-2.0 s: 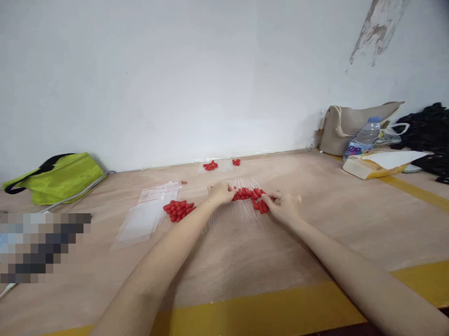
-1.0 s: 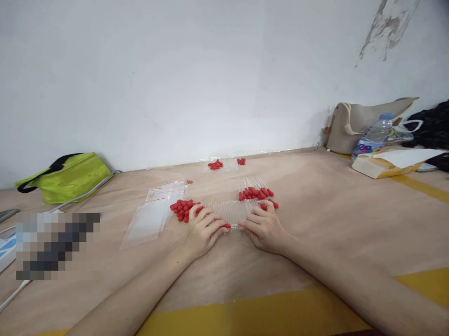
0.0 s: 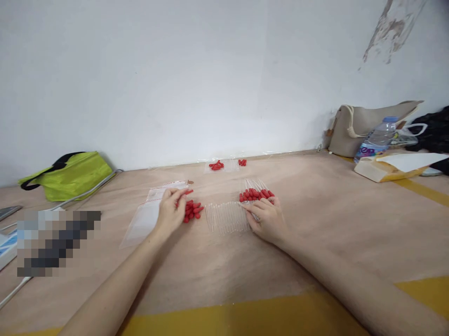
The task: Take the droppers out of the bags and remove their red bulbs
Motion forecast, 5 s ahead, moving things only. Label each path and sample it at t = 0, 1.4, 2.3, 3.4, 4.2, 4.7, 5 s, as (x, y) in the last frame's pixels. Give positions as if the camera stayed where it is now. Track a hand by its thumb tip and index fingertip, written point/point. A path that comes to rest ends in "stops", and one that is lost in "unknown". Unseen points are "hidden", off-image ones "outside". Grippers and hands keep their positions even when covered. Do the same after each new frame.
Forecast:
red dropper bulb: (189, 191) (179, 203) hidden hidden hidden hidden hidden
red dropper bulb: hidden hidden (238, 194) (229, 228) (194, 198) (176, 195) (173, 203)
clear glass dropper tube: hidden hidden (240, 185) (238, 230) (252, 202) (245, 215) (243, 216)
left hand: (185, 196)/(190, 191) (178, 195)/(178, 197) (240, 190)/(237, 191) (229, 232)/(231, 229) (190, 205)/(195, 195) (176, 197)/(173, 195) (174, 199)/(172, 200)
right hand: (249, 211)/(243, 208) (247, 214)/(254, 221) (276, 192)/(277, 199) (243, 230)/(240, 228) (258, 206)/(253, 204) (246, 214)/(246, 214) (240, 225)/(243, 214)

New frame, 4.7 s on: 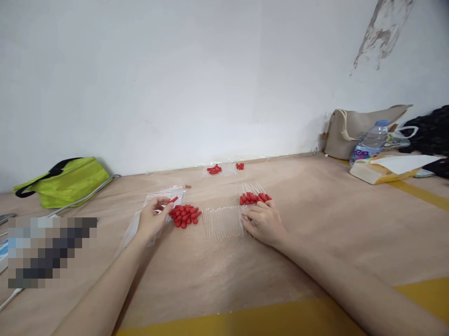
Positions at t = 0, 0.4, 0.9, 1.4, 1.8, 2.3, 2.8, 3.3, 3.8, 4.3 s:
red dropper bulb: (173, 200) (170, 208) (171, 211) hidden hidden hidden hidden hidden hidden hidden
red dropper bulb: hidden hidden hidden (244, 197) (247, 196) (224, 226) (226, 233) (221, 234) (194, 204) (177, 199)
clear glass dropper tube: hidden hidden hidden (244, 188) (249, 187) (238, 222) (235, 233) (235, 234) (242, 211) (240, 220)
left hand: (173, 203)/(171, 200) (171, 204)/(170, 205) (165, 200)/(167, 202) (252, 200)/(243, 200) (252, 191)/(246, 197) (219, 229)/(218, 228) (226, 235)/(227, 230) (218, 234)/(220, 236) (191, 210)/(196, 200) (175, 202)/(170, 198)
right hand: (243, 218)/(243, 218) (237, 230)/(240, 219) (254, 207)/(255, 213) unknown

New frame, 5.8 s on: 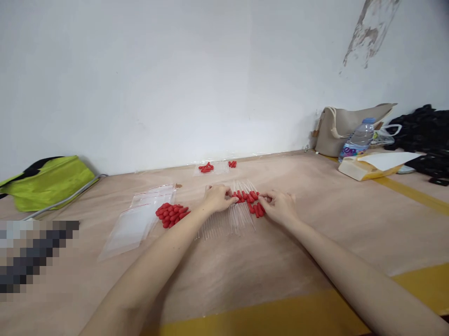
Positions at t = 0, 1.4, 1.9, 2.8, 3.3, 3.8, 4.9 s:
red dropper bulb: (234, 195) (213, 237) (196, 231) (167, 199) (162, 206) (160, 209) hidden
clear glass dropper tube: (234, 187) (224, 236) (231, 230) (227, 218) (226, 220) (227, 220) hidden
left hand: (239, 198)/(231, 198) (213, 238)/(215, 237) (195, 233)/(199, 234) (164, 200)/(163, 200) (160, 200)/(163, 200) (156, 199)/(160, 197) (245, 192)/(237, 197)
right hand: (262, 197)/(259, 198) (231, 236)/(229, 236) (240, 231)/(238, 231) (225, 224)/(225, 215) (222, 234)/(220, 215) (243, 205)/(240, 200) (264, 195)/(263, 200)

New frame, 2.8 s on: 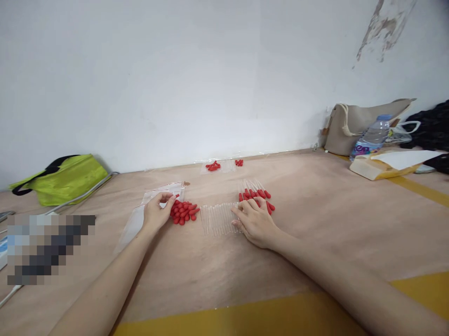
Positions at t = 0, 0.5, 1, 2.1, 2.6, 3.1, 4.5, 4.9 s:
red dropper bulb: (176, 196) (171, 203) (170, 205) hidden hidden hidden hidden hidden
red dropper bulb: hidden hidden (241, 197) (247, 192) (228, 216) (219, 235) (206, 216) (211, 217)
clear glass dropper tube: hidden hidden hidden (247, 184) (242, 214) (231, 234) (227, 217) (226, 218)
left hand: (174, 197)/(173, 197) (170, 196)/(173, 197) (166, 196)/(169, 195) (253, 190)/(244, 195) (225, 220)/(223, 219) (219, 236)/(221, 236) (205, 221)/(207, 217) (210, 222)/(211, 217)
right hand: (234, 221)/(233, 212) (231, 230)/(228, 212) (251, 203)/(248, 198) (272, 193)/(271, 199) (251, 217)/(245, 206) (239, 234)/(238, 236) (226, 218)/(231, 219) (221, 224)/(226, 209)

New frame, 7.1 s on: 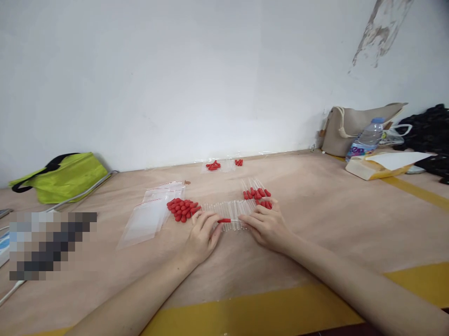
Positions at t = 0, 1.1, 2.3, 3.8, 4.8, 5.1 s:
red dropper bulb: (224, 220) (243, 224) (273, 195) hidden hidden hidden
clear glass dropper tube: (237, 220) (235, 226) (208, 210) hidden hidden hidden
red dropper bulb: hidden hidden hidden (262, 190) (236, 226) (238, 229)
clear glass dropper tube: hidden hidden hidden (258, 183) (228, 227) (229, 229)
left hand: (219, 224)/(222, 218) (227, 228)/(231, 226) (206, 213)/(211, 212) (210, 219)/(212, 216) (225, 227)/(228, 226) (224, 229)/(227, 230)
right hand: (247, 222)/(240, 219) (244, 226)/(241, 225) (269, 198)/(272, 199) (259, 188)/(266, 195) (240, 227)/(237, 223) (244, 228)/(241, 230)

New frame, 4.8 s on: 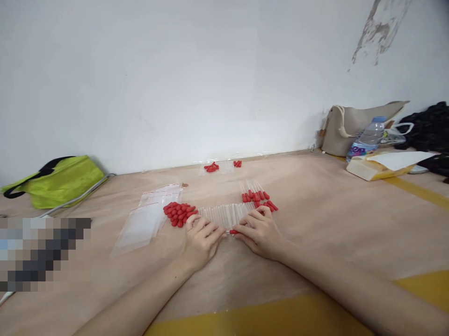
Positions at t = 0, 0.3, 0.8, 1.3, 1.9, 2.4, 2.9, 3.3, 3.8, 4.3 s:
red dropper bulb: (234, 231) (236, 235) (252, 211) (271, 199) (271, 205) hidden hidden hidden hidden hidden
clear glass dropper tube: (226, 232) (227, 235) (206, 212) (202, 217) (199, 222) (198, 222) hidden hidden hidden hidden
red dropper bulb: hidden hidden hidden hidden (267, 195) (267, 195) (273, 187) (247, 219) (241, 233) (266, 199)
clear glass dropper tube: hidden hidden hidden hidden hidden (261, 186) (266, 182) (235, 218) (231, 234) (206, 207)
left hand: (223, 233)/(226, 232) (222, 235)/(225, 235) (199, 221)/(205, 212) (199, 219)/(205, 212) (213, 244)/(202, 206) (209, 239)/(202, 204) (207, 226)/(204, 207) (220, 231)/(225, 216) (221, 234)/(225, 235) (198, 218)/(206, 206)
right hand: (238, 233)/(235, 229) (242, 233)/(239, 236) (258, 212)/(252, 209) (270, 198)/(271, 199) (276, 196)/(278, 202) (268, 191)/(273, 196) (269, 183)/(274, 189) (252, 222)/(246, 219) (248, 230)/(245, 233) (271, 203)/(265, 198)

